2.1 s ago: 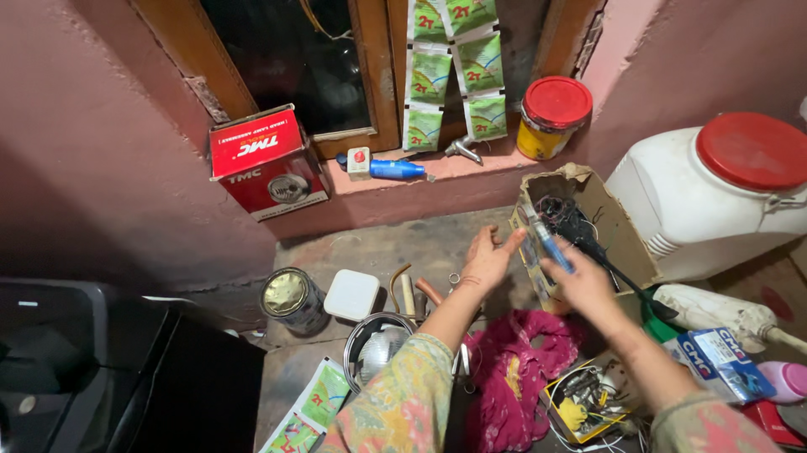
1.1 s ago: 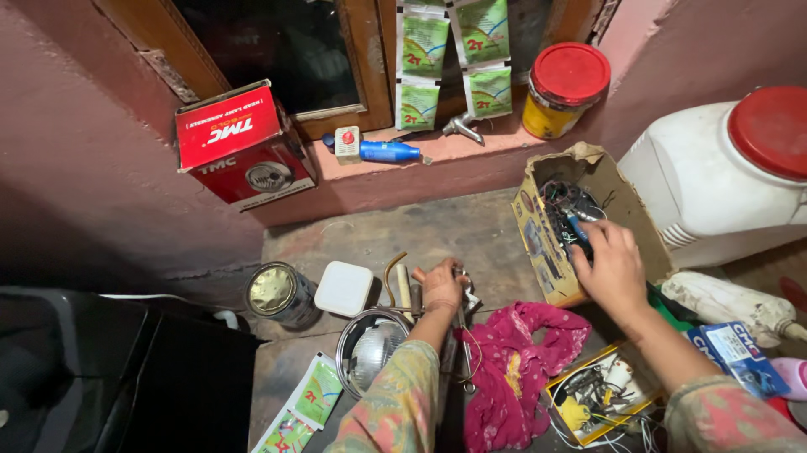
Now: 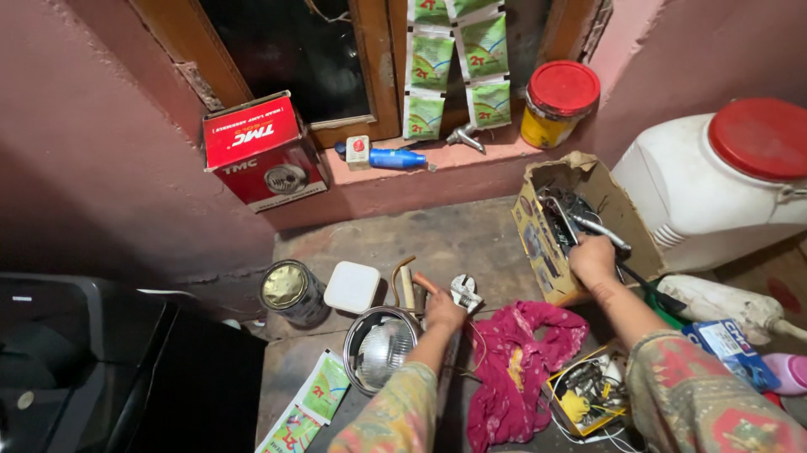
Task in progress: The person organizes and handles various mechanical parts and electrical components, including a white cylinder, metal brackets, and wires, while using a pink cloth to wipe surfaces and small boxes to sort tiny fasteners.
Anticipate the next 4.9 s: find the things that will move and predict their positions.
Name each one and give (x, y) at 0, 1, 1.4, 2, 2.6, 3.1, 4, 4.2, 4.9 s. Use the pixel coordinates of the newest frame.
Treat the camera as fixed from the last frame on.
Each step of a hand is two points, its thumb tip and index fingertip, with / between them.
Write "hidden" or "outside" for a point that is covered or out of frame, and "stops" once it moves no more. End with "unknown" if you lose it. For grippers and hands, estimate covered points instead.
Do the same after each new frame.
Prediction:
large adjustable wrench: (456, 325) (488, 295) (589, 199) (595, 253) stops
red rubber hose piece: (431, 288) (431, 288) (431, 288) (431, 288) (457, 302) (453, 223) (597, 240) stops
left hand: (462, 300)/(444, 288) (496, 302)/(478, 290) (504, 271)/(491, 253) (385, 267)/(388, 263) (453, 283)/(428, 281) (461, 222)/(449, 223) (397, 280)/(387, 276) (413, 284)/(399, 280) (428, 288)/(409, 285)
right hand: (577, 245)/(571, 237) (490, 287)/(483, 283) (620, 145)/(610, 150) (567, 215)/(564, 221) (534, 222)/(536, 205) (476, 275)/(482, 248) (549, 240)/(556, 216) (505, 252)/(504, 238) (472, 282)/(466, 272)

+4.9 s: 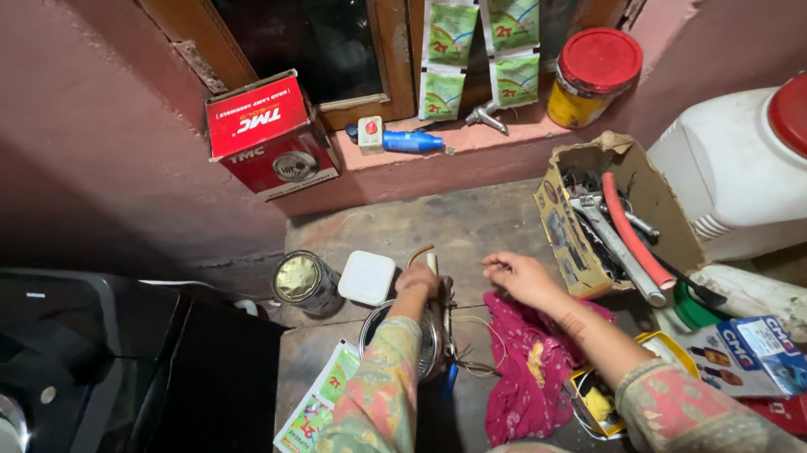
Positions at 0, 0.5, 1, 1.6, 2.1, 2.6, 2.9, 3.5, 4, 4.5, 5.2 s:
dark metal bracket tool: (448, 296) (474, 267) (562, 221) (596, 206) (596, 206) (596, 206) (596, 206) (596, 206) (596, 206) (596, 206) hidden
bunch of open-ended spanners: hidden (467, 342) (467, 342) (474, 342) (475, 279) (527, 245) (613, 227) (640, 230) stops
white cylinder pipe: (431, 266) (431, 266) (431, 266) (431, 266) (431, 266) (431, 266) (431, 266) (437, 270) (440, 272) (556, 218) (598, 221)
bent copper tube: (415, 254) (415, 254) (415, 254) (415, 254) (415, 254) (415, 254) (415, 254) (425, 258) (454, 271) (499, 221) (603, 252)
left hand: (446, 280)/(426, 276) (492, 274)/(469, 267) (517, 251)/(510, 228) (462, 292)/(459, 292) (483, 290)/(463, 275) (525, 233)/(498, 200) (551, 217)/(566, 229) (447, 259)/(431, 243) (441, 272)/(431, 274) (516, 224)/(516, 229) (592, 236)/(596, 241)
right hand: (494, 277)/(486, 266) (512, 274)/(514, 262) (573, 231)/(577, 209) (572, 246)/(570, 232) (534, 272)/(534, 260) (530, 255)/(521, 261) (614, 225)/(603, 227) (574, 242)/(574, 227) (512, 288)/(508, 279) (554, 254)/(571, 226) (615, 249)/(609, 227)

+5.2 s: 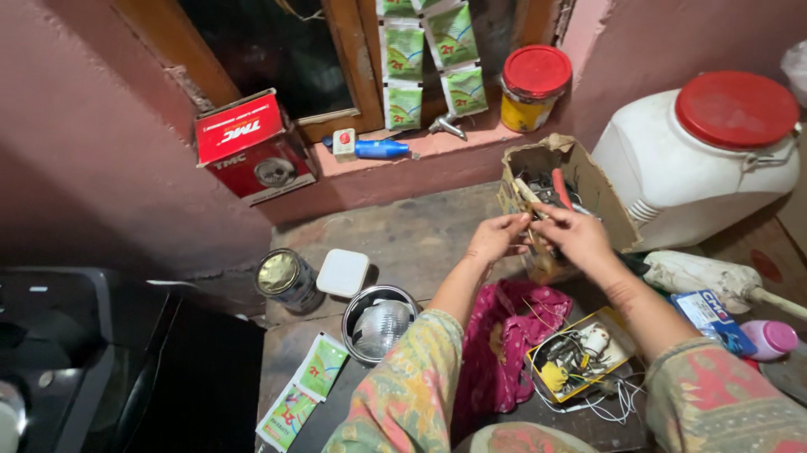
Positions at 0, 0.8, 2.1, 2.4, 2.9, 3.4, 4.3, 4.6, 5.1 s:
white cylinder pipe: (535, 209) (532, 228) (537, 216) stops
round chrome headlamp: (381, 325) (381, 325) (576, 162) (576, 145) (560, 156) stops
thin brown wire: hidden hidden hidden hidden hidden (433, 360) (416, 344) (409, 314) (625, 216)
left hand: (524, 218)/(530, 223) (438, 277)/(431, 261) (549, 173)/(524, 174) (548, 161)/(523, 159) (456, 222)/(453, 217) (436, 360)/(433, 333) (425, 334)/(422, 333) (414, 284)/(427, 290) (516, 234)/(512, 229)
right hand: (539, 226)/(536, 209) (539, 213)/(565, 184) (600, 171)/(604, 156) (585, 168)/(601, 137) (538, 222)/(547, 184) (473, 317)/(467, 308) (474, 339)/(470, 328) (537, 317)/(548, 299) (635, 248)/(639, 244)

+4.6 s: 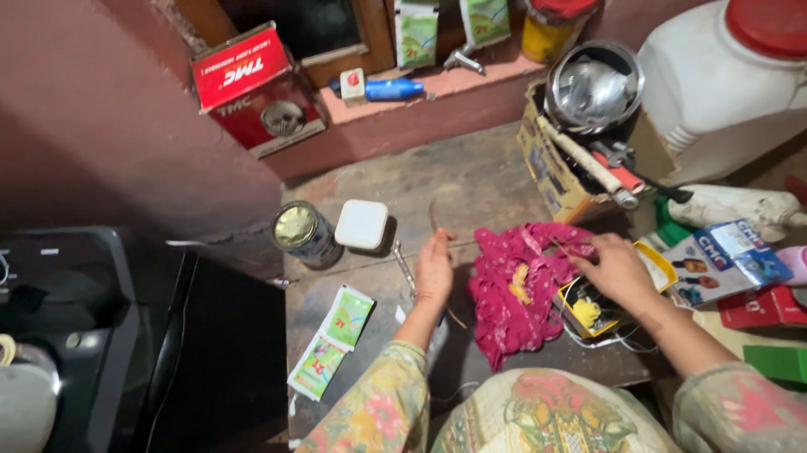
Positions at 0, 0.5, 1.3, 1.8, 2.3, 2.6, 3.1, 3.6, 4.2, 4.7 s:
thin brown wire: (440, 258) (673, 148) hidden hidden hidden hidden hidden hidden hidden hidden
small blue screwdriver: hidden hidden (445, 284) (435, 313) (501, 210) (566, 174) hidden hidden hidden hidden
steel open-ended spanner: (403, 267) (403, 267) (403, 267) (407, 265) (426, 267) (450, 240) (504, 230) (586, 166) hidden hidden
strip of two green sachets: (332, 342) (332, 342) (332, 342) (332, 342) (332, 342) (332, 342) (332, 342) (332, 342) (333, 338) (339, 320)
pink patterned cloth: (521, 287) (521, 287) (521, 287) (521, 287) (521, 287) (521, 287) (521, 287) (521, 287) (495, 288) (469, 261)
left hand: (440, 231)/(453, 238) (548, 175)/(542, 171) (453, 281)/(441, 276) (414, 274)/(394, 272) (429, 267)/(427, 270) (456, 238)/(455, 239) (494, 205)/(492, 200) (433, 233)/(434, 232) (357, 301)/(332, 287) (386, 287)/(371, 275)
right hand: (570, 260)/(582, 242) (679, 184)/(683, 180) (479, 272)/(477, 257) (453, 319)/(440, 301) (510, 226)/(520, 214) (567, 179)/(576, 168) (504, 225)/(505, 216) (580, 170)/(587, 168) (483, 294)/(469, 271) (466, 270)/(471, 235)

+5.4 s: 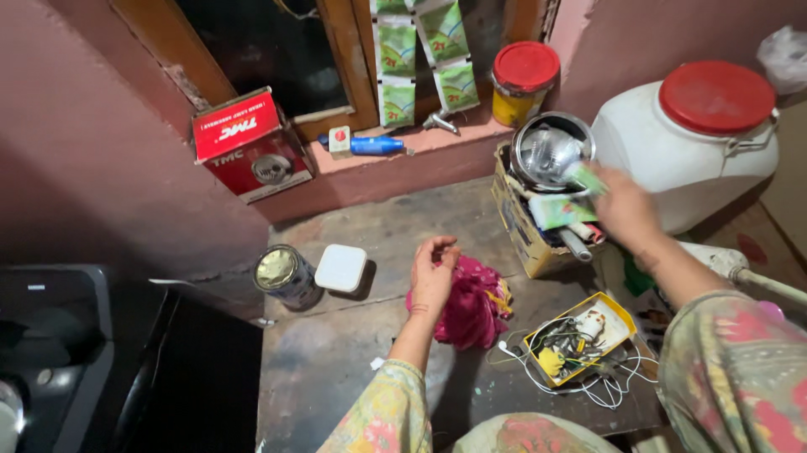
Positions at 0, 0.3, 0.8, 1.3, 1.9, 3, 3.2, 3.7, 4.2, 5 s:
strip of two green sachets: (567, 199) (546, 207) (568, 200) stops
pink patterned cloth: (464, 299) (457, 296) (423, 278) (336, 249) (319, 330) (332, 343) stops
small black square component: hidden hidden (433, 325) (433, 325) (444, 323) (465, 284) hidden hidden hidden hidden
left hand: (458, 249)/(453, 239) (478, 322)/(457, 277) (395, 287)/(388, 264) (275, 280)/(261, 249) (360, 358)/(360, 335) (460, 291)/(460, 266) (478, 307)/(474, 276) (492, 348)/(492, 336) (503, 348)/(503, 334) (506, 331)/(509, 319)
right hand: (581, 192)/(593, 161) (541, 237)/(553, 201) (515, 329)/(512, 302) (448, 325)/(441, 311) (442, 338)/(436, 318) (469, 290)/(466, 289) (502, 260)/(504, 253) (559, 253)/(558, 242) (562, 297)/(558, 291) (602, 306)/(597, 301)

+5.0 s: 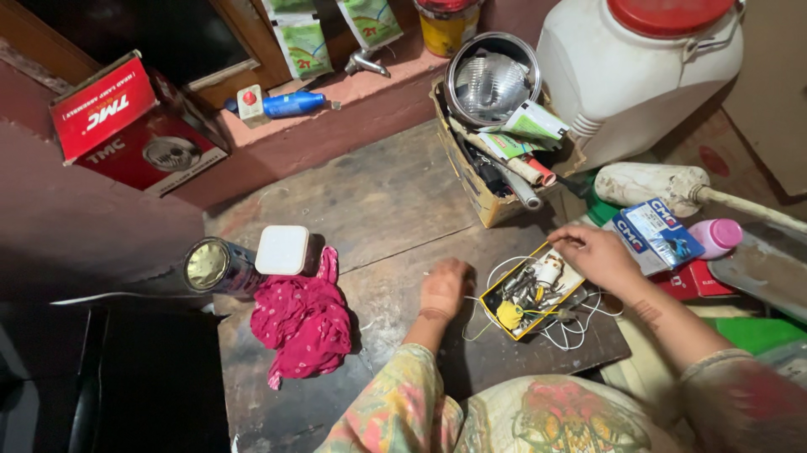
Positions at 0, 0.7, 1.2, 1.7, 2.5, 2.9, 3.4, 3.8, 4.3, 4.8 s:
white wired earphones: (561, 325) (549, 286) (460, 274) (494, 301) (459, 303) (417, 318) (397, 260) (384, 264) (427, 293) (438, 314)
yellow box of fasteners: (533, 289) (533, 289) (517, 300) (526, 275) (484, 258) stops
left hand: (468, 285)/(470, 272) (517, 231)/(527, 223) (430, 250)/(427, 254) (470, 309)/(472, 276) (362, 305)/(361, 297) (358, 327)/(375, 271) (329, 300)/(329, 279) (298, 259)/(316, 266) (372, 272)/(401, 281) (408, 284)/(404, 281)
right hand: (557, 247)/(554, 241) (528, 233)/(525, 244) (503, 297)/(515, 271) (521, 307)/(530, 289) (454, 331)/(454, 330) (346, 277)/(344, 289) (355, 296)/(369, 291) (343, 288)/(359, 276) (371, 332)/(380, 316) (413, 296)/(402, 287)

